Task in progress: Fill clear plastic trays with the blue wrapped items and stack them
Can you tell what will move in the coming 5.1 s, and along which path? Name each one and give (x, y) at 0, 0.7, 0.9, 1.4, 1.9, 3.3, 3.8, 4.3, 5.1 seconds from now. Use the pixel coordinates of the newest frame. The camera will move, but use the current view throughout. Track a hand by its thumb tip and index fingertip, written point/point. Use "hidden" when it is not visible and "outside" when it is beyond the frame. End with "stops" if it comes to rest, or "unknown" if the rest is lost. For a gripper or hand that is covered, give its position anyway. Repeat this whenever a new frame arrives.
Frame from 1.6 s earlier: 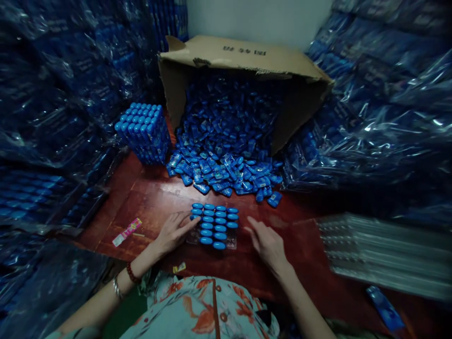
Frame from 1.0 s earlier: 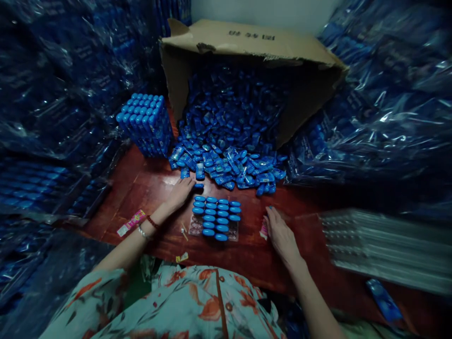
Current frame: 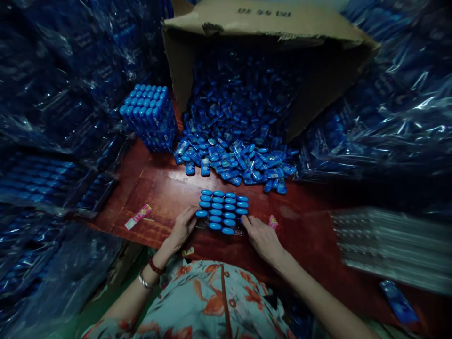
clear plastic tray of blue items: (222, 215) (222, 215) (222, 215) (220, 209) (220, 209) (219, 211) (219, 211) (215, 209) (215, 208)
blue wrapped item: (190, 169) (190, 169) (190, 169) (190, 169) (190, 169) (191, 215) (198, 213) (195, 211) (195, 211)
blue wrapped item: hidden hidden hidden hidden hidden (241, 223) (235, 224) (232, 219) (233, 219)
left hand: (198, 215)/(204, 212) (196, 212)/(198, 206) (196, 211)/(198, 211) (196, 209)/(199, 204) (198, 211)/(203, 211) (186, 219)/(192, 211) (193, 220)/(205, 218) (191, 201)/(199, 193) (165, 206)/(166, 201)
right hand: (253, 226)/(241, 217) (250, 219)/(234, 212) (248, 217)/(233, 212) (244, 218)/(241, 207) (248, 219)/(243, 208) (248, 229)/(243, 219) (247, 231)/(231, 229) (238, 228)/(230, 216) (268, 231)/(267, 219)

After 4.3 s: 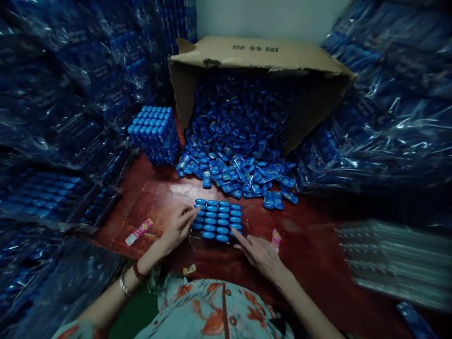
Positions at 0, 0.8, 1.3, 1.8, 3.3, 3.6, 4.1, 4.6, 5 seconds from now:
clear plastic tray of blue items: (217, 222) (217, 222) (217, 222) (215, 221) (170, 169) (135, 100) (141, 109) (141, 102) (141, 102)
blue wrapped item: hidden (165, 219) (193, 234) (193, 231) hidden hidden hidden hidden hidden
blue wrapped item: hidden (272, 238) (241, 244) hidden hidden hidden hidden hidden hidden
left hand: (193, 214)/(201, 206) (167, 220)/(168, 215) (186, 238)/(194, 230) (189, 240)/(200, 231) (141, 187)/(130, 175) unknown
right hand: (241, 243)/(232, 229) (271, 246)/(270, 233) (250, 250)/(243, 242) (239, 250)/(229, 243) (202, 161)/(201, 145) (145, 63)/(146, 73) (158, 79)/(156, 93) unknown

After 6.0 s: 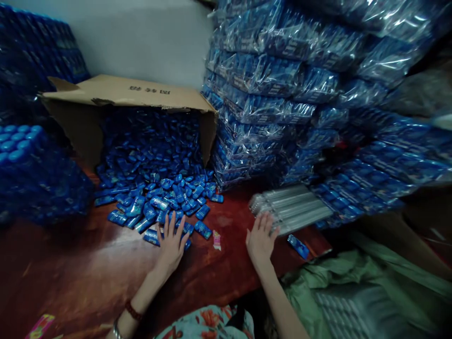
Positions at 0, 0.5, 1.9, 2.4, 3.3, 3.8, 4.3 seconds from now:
clear plastic tray: hidden (283, 204) (210, 264) (190, 310) (168, 284) (166, 277) (166, 277)
left hand: (185, 231)/(185, 217) (225, 229)/(232, 218) (186, 291)/(190, 292) (162, 288)/(176, 279) (141, 295)/(142, 294) (157, 288)/(169, 265) (193, 237)/(192, 231)
right hand: (253, 229)/(261, 214) (254, 234)/(256, 217) (248, 225)/(245, 217) (197, 296)/(187, 290) (187, 227)/(184, 217) (162, 232)/(162, 228) (218, 241)/(221, 236)

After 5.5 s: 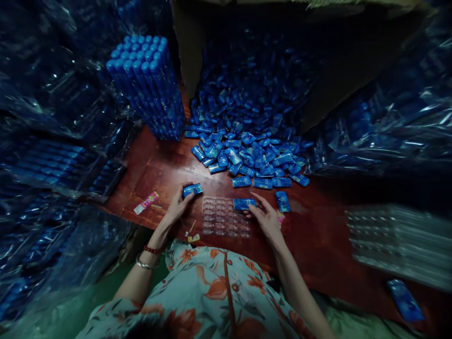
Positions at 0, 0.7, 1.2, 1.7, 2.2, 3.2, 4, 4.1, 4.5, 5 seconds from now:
blue wrapped item: (192, 190) (217, 199) (223, 197) (228, 196) stops
blue wrapped item: (244, 204) (234, 200) (236, 198) stops
blue wrapped item: hidden hidden hidden (217, 169) (199, 178) hidden hidden hidden hidden (221, 200)
blue wrapped item: (242, 182) (242, 182) (242, 182) (242, 182) (260, 196) hidden hidden hidden hidden (234, 203)
left hand: (193, 192)/(192, 184) (212, 201)/(217, 197) (213, 206)/(222, 203) (221, 182)/(222, 173) (201, 183)/(203, 181) (225, 201)/(234, 190) (217, 205)/(227, 200) (215, 205)/(226, 198) (213, 205)/(226, 197) (216, 205)/(226, 194)
right hand: (250, 204)/(250, 193) (242, 204)/(236, 196) (238, 209)/(225, 201) (247, 192)/(241, 184) (262, 204)/(262, 196) (245, 205)/(238, 198) (235, 207)/(226, 201) (233, 207)/(225, 201) (238, 202)/(228, 198) (243, 208)/(235, 194)

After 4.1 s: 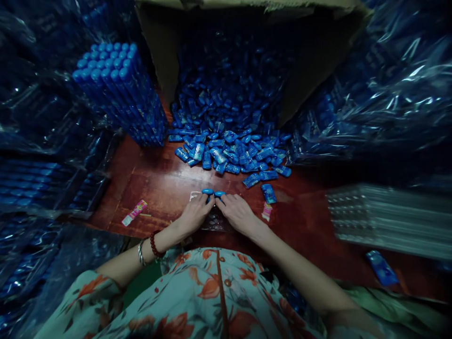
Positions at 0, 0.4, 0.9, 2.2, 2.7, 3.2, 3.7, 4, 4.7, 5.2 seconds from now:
blue wrapped item: hidden hidden hidden (185, 211) (198, 206) (206, 208) stops
blue wrapped item: hidden hidden hidden hidden hidden hidden (199, 167) (186, 184) (205, 217) (201, 215)
blue wrapped item: (268, 193) (268, 193) (268, 193) (268, 193) (268, 193) (268, 193) (272, 196) (245, 209) (219, 218) (215, 215)
left hand: (204, 206)/(215, 199) (203, 207)/(214, 198) (206, 207)/(214, 194) (187, 205)/(184, 195) (200, 208)/(201, 203) (207, 216)/(217, 209) (204, 168)/(196, 166) (187, 185)/(187, 181) (201, 223)/(210, 215) (197, 201)/(204, 193)
right hand: (222, 206)/(214, 201) (226, 201)/(216, 198) (232, 206)/(223, 193) (233, 210)/(222, 206) (233, 211)/(222, 208) (223, 212)/(217, 207) (265, 192)/(273, 188) (246, 206)/(247, 199) (227, 223)/(219, 220) (237, 195)/(233, 185)

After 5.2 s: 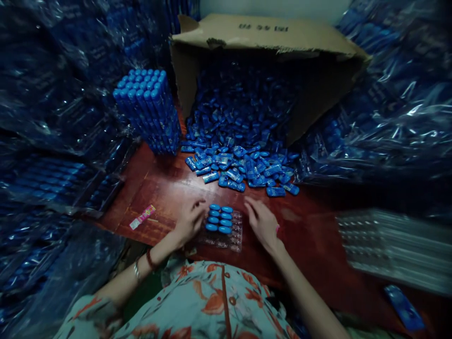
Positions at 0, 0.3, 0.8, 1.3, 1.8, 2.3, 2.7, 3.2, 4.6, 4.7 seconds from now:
clear plastic tray: (219, 229) (219, 229) (219, 229) (219, 229) (220, 222) (221, 219) (222, 217) stops
blue wrapped item: (210, 177) (206, 194) (195, 230) (212, 237) (215, 233) (218, 227) (214, 223) stops
blue wrapped item: (236, 186) (235, 189) (231, 245) (226, 237) (224, 232) (226, 225) stops
blue wrapped item: hidden hidden (222, 180) (222, 180) (222, 180) (222, 180) (222, 180) (219, 177) (207, 229) (206, 229)
blue wrapped item: hidden hidden (243, 182) (243, 182) (243, 182) (244, 184) (244, 183) (249, 192) (230, 239) (230, 242)
left hand: (205, 210)/(212, 203) (215, 176)/(218, 175) (194, 231)/(195, 225) (203, 240)/(213, 232) (209, 238)/(217, 232) (210, 233)/(219, 228) (215, 217)/(217, 208) (218, 180)/(216, 176) (200, 232)/(200, 229) (200, 233)/(197, 228)
right hand: (245, 208)/(241, 197) (242, 193)/(239, 186) (243, 251)/(238, 242) (230, 243)/(220, 238) (228, 240)/(224, 229) (243, 180)/(240, 175) (247, 189)/(245, 184) (249, 197)/(250, 192) (241, 251)/(231, 246) (243, 255)/(232, 251)

